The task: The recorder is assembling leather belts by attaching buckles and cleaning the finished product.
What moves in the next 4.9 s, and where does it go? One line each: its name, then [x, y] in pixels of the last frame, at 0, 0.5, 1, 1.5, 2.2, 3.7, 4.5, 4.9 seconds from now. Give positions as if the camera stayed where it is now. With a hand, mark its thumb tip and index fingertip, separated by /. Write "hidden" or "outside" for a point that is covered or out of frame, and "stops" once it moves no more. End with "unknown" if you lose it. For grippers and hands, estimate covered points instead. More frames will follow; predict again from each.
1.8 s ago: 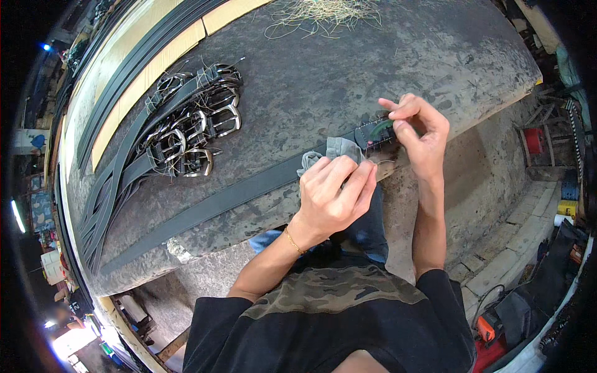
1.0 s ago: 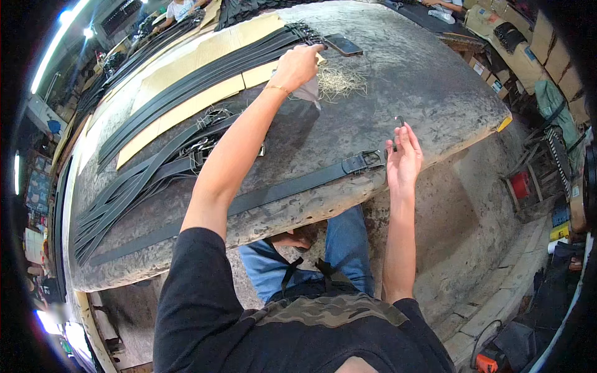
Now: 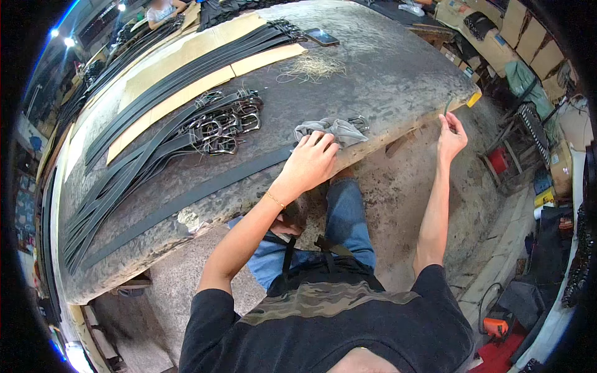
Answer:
black leather belt with buckle: [216, 184] [216, 184] [216, 184] [216, 184] [216, 184] [216, 184] [216, 184] [169, 207]
grey cloth: [331, 131] [335, 125] [334, 146] [332, 147] [332, 156] [287, 145] [240, 128] [267, 192]
green thread snips: [447, 108] [436, 104] [442, 110] [406, 131] [411, 136] [409, 135] hidden hidden
left hand: [332, 159]/[335, 148] [332, 156]/[339, 136] [334, 180]/[341, 158] [324, 162]/[330, 160] [311, 157]/[317, 158] [272, 154]/[275, 153] [227, 116]/[231, 118] [263, 167]/[263, 169]
right hand: [441, 116]/[446, 114] [436, 110]/[440, 108] [447, 118]/[446, 111] [408, 125]/[406, 123] [405, 124]/[406, 120] [409, 127]/[405, 129] [354, 120]/[348, 104] [340, 159]/[332, 145]

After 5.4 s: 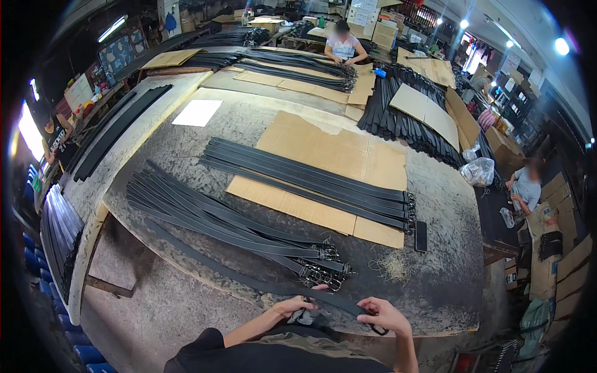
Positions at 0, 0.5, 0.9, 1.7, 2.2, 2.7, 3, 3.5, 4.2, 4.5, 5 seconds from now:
black leather belt with buckle: [266, 287] [249, 254] [265, 235] [235, 261] [244, 210] [262, 212] [279, 187] [304, 185] [301, 195] [290, 193] [281, 187]
grey cloth: [302, 315] [269, 284] [216, 224] [147, 232] [123, 215] [155, 200] [180, 169] [198, 156] [202, 176] [219, 184] [234, 183]
left hand: [317, 309]/[325, 291] [258, 250]/[278, 250] [204, 197]/[215, 192] [131, 198]/[143, 189] [115, 186]/[118, 186] [148, 184]/[151, 180] [175, 150]/[179, 152] [194, 143]/[199, 144] [201, 164]/[200, 169] [218, 168]/[209, 175] [229, 174]/[232, 160]
right hand: [360, 319]/[360, 310] [364, 300]/[364, 298] [368, 258]/[362, 262] [336, 289]/[340, 280] [409, 241]/[415, 232] [429, 253]/[428, 241] [416, 247]/[419, 240] [407, 235]/[410, 230] [409, 240]/[421, 227] [409, 232]/[410, 239] [411, 236]/[413, 241]

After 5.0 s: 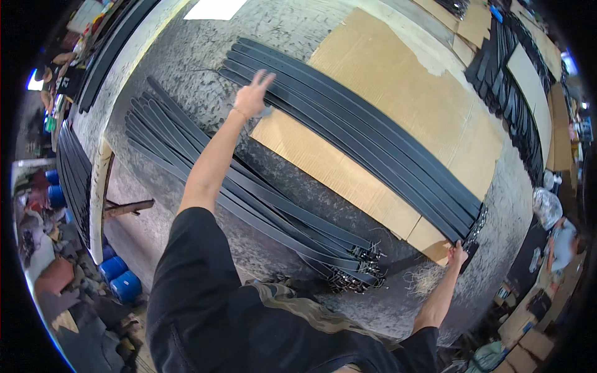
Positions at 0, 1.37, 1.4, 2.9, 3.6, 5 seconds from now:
black leather belt with buckle: [336, 142] [352, 146] [352, 147] [388, 148] stops
grey cloth: [264, 112] [286, 111] [287, 113] [323, 303] [368, 297] [363, 288]
green thread snips: hidden hidden hidden [404, 317] [401, 332] [391, 326]
left hand: [258, 98]/[265, 76] [311, 127]/[319, 115] [313, 130]/[322, 118] [337, 295]/[335, 290] [352, 304]/[364, 296] [340, 296]/[357, 291]
right hand: [458, 240]/[457, 245] [451, 225]/[442, 224] [451, 225]/[441, 224] [401, 320]/[405, 319] [404, 333]/[407, 329] [388, 327]/[390, 326]

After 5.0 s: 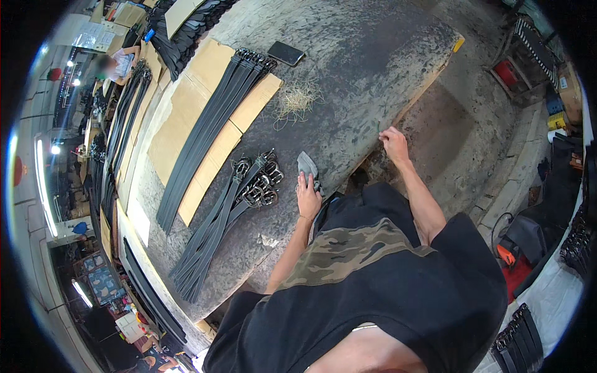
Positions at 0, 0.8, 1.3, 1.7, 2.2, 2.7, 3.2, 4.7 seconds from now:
grey cloth: [308, 168] [336, 125] [341, 158] [259, 208] [276, 201] [294, 192] [316, 182] [309, 187]
green thread snips: [380, 131] [415, 154] [418, 145] [421, 138] [421, 164] [338, 150] hidden [337, 148]
black leather belt with buckle: hidden hidden hidden [203, 240] [197, 249] [221, 253] [240, 227] [267, 214]
left hand: [315, 193]/[309, 174] [357, 143]/[357, 127] [346, 156]/[348, 152] [246, 185]/[241, 184] [253, 185]/[244, 179] [319, 202]/[310, 190] [324, 180]/[316, 165] [327, 180]/[324, 176]
right hand: [380, 134]/[380, 132] [418, 157]/[418, 157] [436, 200]/[435, 201] [422, 144]/[422, 144] [420, 168]/[418, 169] [336, 158]/[340, 157] [350, 138]/[349, 140] [338, 145]/[336, 143]

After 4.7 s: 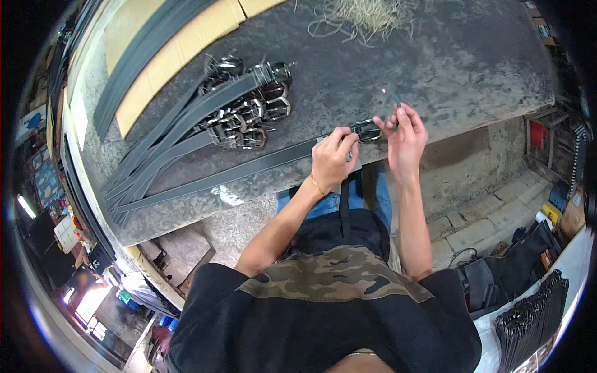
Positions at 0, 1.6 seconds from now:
green thread snips: [396, 114] [372, 122]
right hand: [402, 111]/[398, 105] [377, 121]/[376, 119]

